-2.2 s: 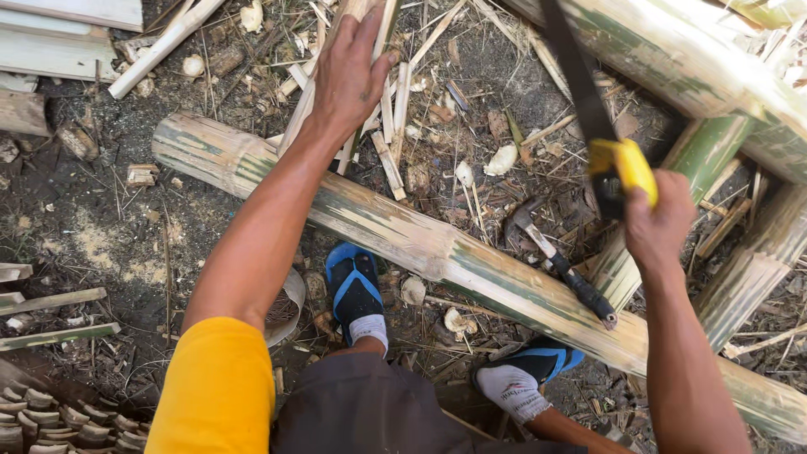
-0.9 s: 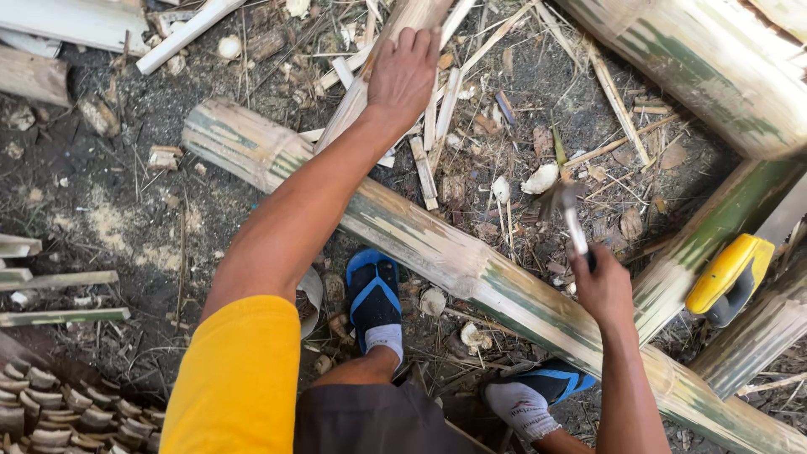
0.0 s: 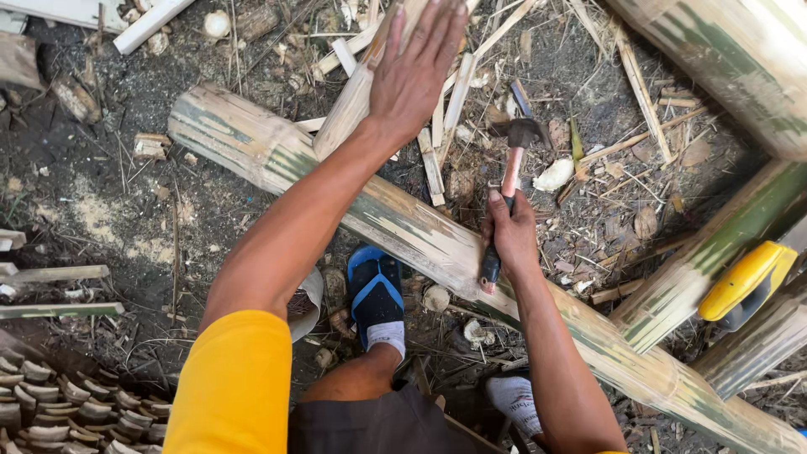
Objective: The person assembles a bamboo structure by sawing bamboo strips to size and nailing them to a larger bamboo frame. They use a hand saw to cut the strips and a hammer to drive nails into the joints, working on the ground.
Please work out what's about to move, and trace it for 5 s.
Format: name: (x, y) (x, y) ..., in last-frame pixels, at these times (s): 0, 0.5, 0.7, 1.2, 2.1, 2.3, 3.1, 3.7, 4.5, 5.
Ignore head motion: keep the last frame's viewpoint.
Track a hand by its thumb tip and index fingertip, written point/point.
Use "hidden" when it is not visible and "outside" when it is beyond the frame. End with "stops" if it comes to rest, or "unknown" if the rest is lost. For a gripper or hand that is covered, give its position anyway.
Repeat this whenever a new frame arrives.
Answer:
claw hammer with black grip: (508, 192) (532, 136) (536, 110) outside (532, 80) (521, 78) (554, 115) (552, 120) (497, 63) (467, 235)
pale flat bamboo strip: (468, 10) (454, 4) outside outside outside (460, 17) (455, 18) (456, 19) (451, 38) (433, 54)
left hand: (410, 67)/(455, 14) (427, 80)/(451, 30) (427, 81)/(452, 30) (423, 82)/(453, 33) (420, 85)/(453, 33) (447, 71)/outside (435, 61)/outside (433, 64)/outside (434, 75)/outside (407, 134)/(381, 36)
right hand: (492, 193)/(495, 204) (510, 153)/(510, 152) (531, 123)/(523, 121) (556, 5)/(553, 7) (540, 81)/(522, 71) (531, 78)/(515, 69) (561, 109)/(552, 96) (561, 116)/(546, 109) (501, 55)/(488, 61) (467, 243)/(456, 245)

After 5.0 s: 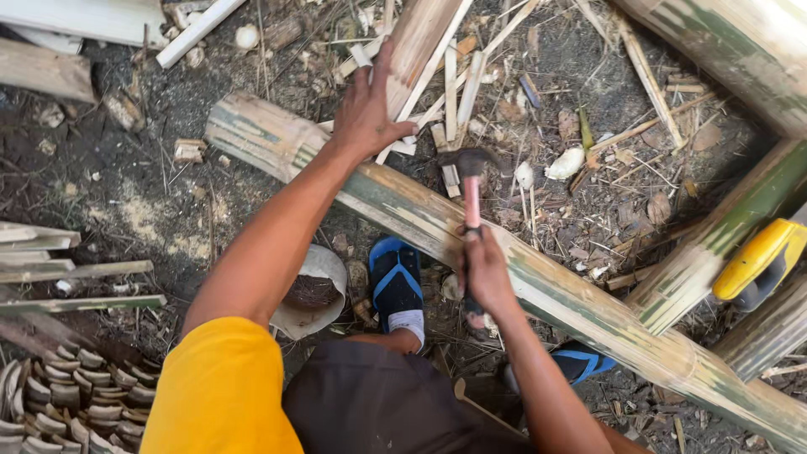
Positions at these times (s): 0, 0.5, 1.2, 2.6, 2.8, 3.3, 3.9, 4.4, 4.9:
claw hammer with black grip: (473, 227) (410, 231) (405, 233) (457, 258) (441, 258) (434, 246) (408, 227) (435, 173) (450, 174)
pale flat bamboo strip: (435, 61) (426, 76) (426, 78) (442, 52) (436, 51) (439, 50) (433, 68) (422, 69) (423, 69)
left hand: (414, 134)/(387, 47) (406, 131)/(378, 45) (406, 132)/(376, 52) (395, 96)/(430, 45) (396, 97)/(431, 49) (403, 98)/(431, 53) (408, 115)/(433, 60) (408, 81)/(409, 36) (373, 70)/(377, 48)
right hand: (472, 233)/(462, 235) (402, 246)/(409, 236) (404, 249)/(407, 245) (455, 256)/(446, 254) (442, 257)/(431, 251) (425, 252)/(416, 254) (409, 244)/(416, 238) (439, 202)/(443, 164) (445, 179)/(447, 172)

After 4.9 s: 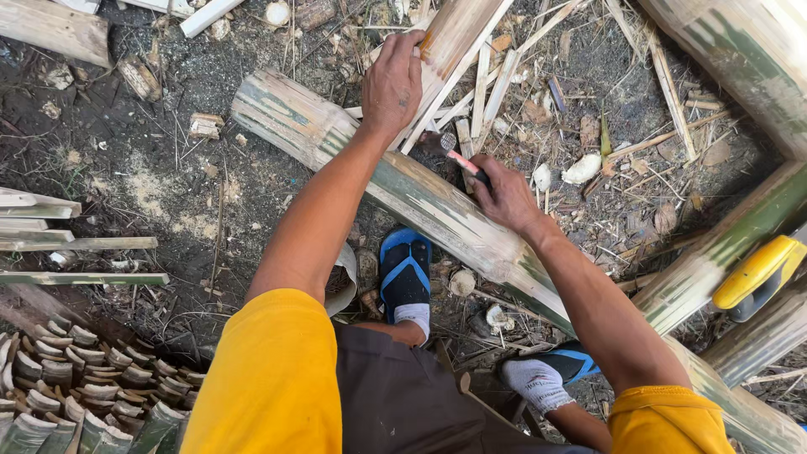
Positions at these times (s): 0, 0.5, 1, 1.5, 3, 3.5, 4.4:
claw hammer with black grip: (477, 173) (478, 167) (482, 162) (477, 236) (416, 213) (416, 217) (486, 154)
left hand: (413, 59)/(419, 36) (411, 60)/(418, 37) (427, 66)/(422, 36) (434, 113)/(437, 27) (433, 112)/(436, 32) (431, 108)/(437, 32) (406, 146)/(406, 64)
right hand: (472, 177)/(473, 171) (470, 179)/(470, 159) (478, 158)/(467, 149) (485, 234)/(469, 223) (420, 201)/(412, 207) (417, 204)/(410, 212) (485, 132)/(482, 147)

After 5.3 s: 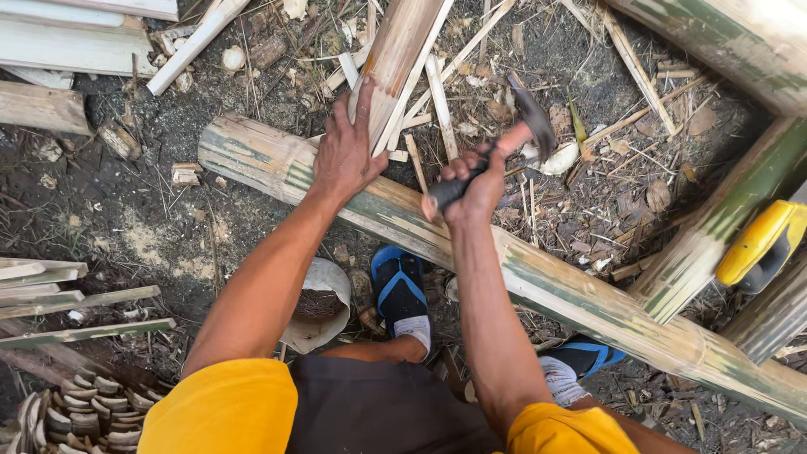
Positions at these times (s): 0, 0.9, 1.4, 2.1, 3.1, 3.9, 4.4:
claw hammer with black grip: (489, 158) (480, 272) (470, 290) (483, 265) (496, 178) (479, 165) (492, 180)
left hand: (384, 157)/(362, 79) (329, 298)/(327, 304) (316, 292)/(320, 294) (331, 254)/(334, 255) (432, 98)/(427, 98) (425, 101)/(421, 100) (391, 139)/(373, 63)
right hand: (499, 153)/(481, 154) (478, 241)/(468, 250) (460, 256)/(451, 265) (466, 247)/(456, 255) (477, 192)/(461, 190) (463, 175)/(454, 174) (474, 181)/(467, 179)

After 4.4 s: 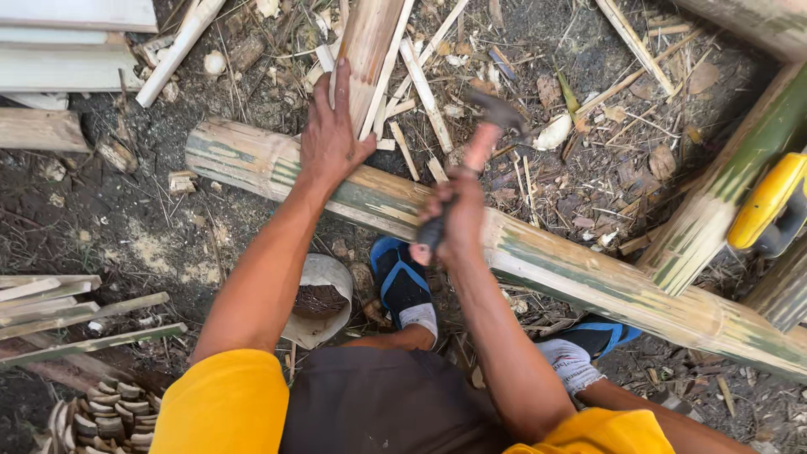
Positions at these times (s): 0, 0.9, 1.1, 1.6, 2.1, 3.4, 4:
claw hammer with black grip: (464, 174) (452, 195) (468, 166) (435, 193) (437, 202) (522, 42) (522, 42)
long narrow bamboo strip: (86, 314) (86, 314) (86, 314) (86, 314) (86, 314) (86, 314) (64, 341)
left hand: (370, 136)/(338, 60) (372, 141)/(334, 60) (369, 141)/(333, 61) (374, 144)/(332, 65) (362, 106)/(334, 59) (246, 236)/(239, 227) (144, 277)/(140, 276)
right hand: (455, 174)/(449, 172) (430, 166)/(418, 172) (464, 171)/(451, 172) (430, 174)/(412, 182) (430, 200)/(418, 210) (366, 271)/(369, 262) (427, 240)/(430, 227)

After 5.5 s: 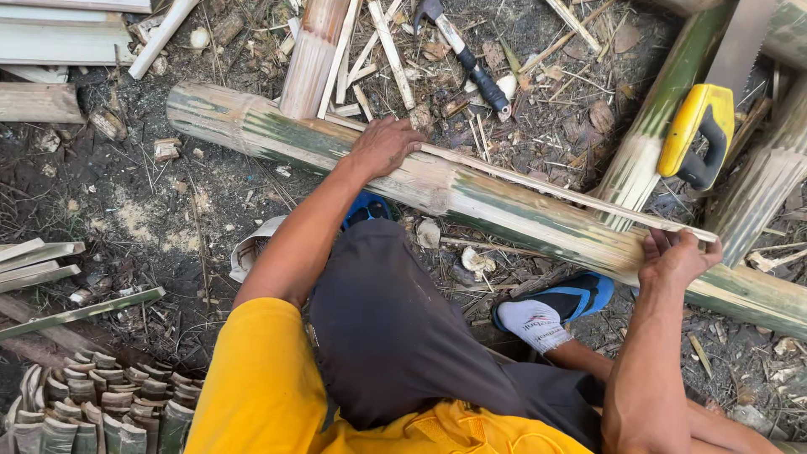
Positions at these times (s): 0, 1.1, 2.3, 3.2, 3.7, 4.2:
hand saw with yellow handle: (724, 82) (724, 82) (724, 82) (371, 152) (311, 191) (269, 177)
long narrow bamboo strip: (523, 179) (562, 184) (574, 189) (170, 215) (159, 223) (158, 220)
left hand: (419, 148)/(423, 141) (593, 215)/(600, 200) (601, 220)/(611, 208) (217, 154)/(201, 135) (230, 158)/(212, 144) (228, 162)/(209, 147)
right hand: (687, 234)/(712, 239) (666, 220)/(672, 225) (679, 213)/(706, 203) (420, 240)/(432, 235) (373, 255)/(380, 245) (347, 239)/(350, 232)

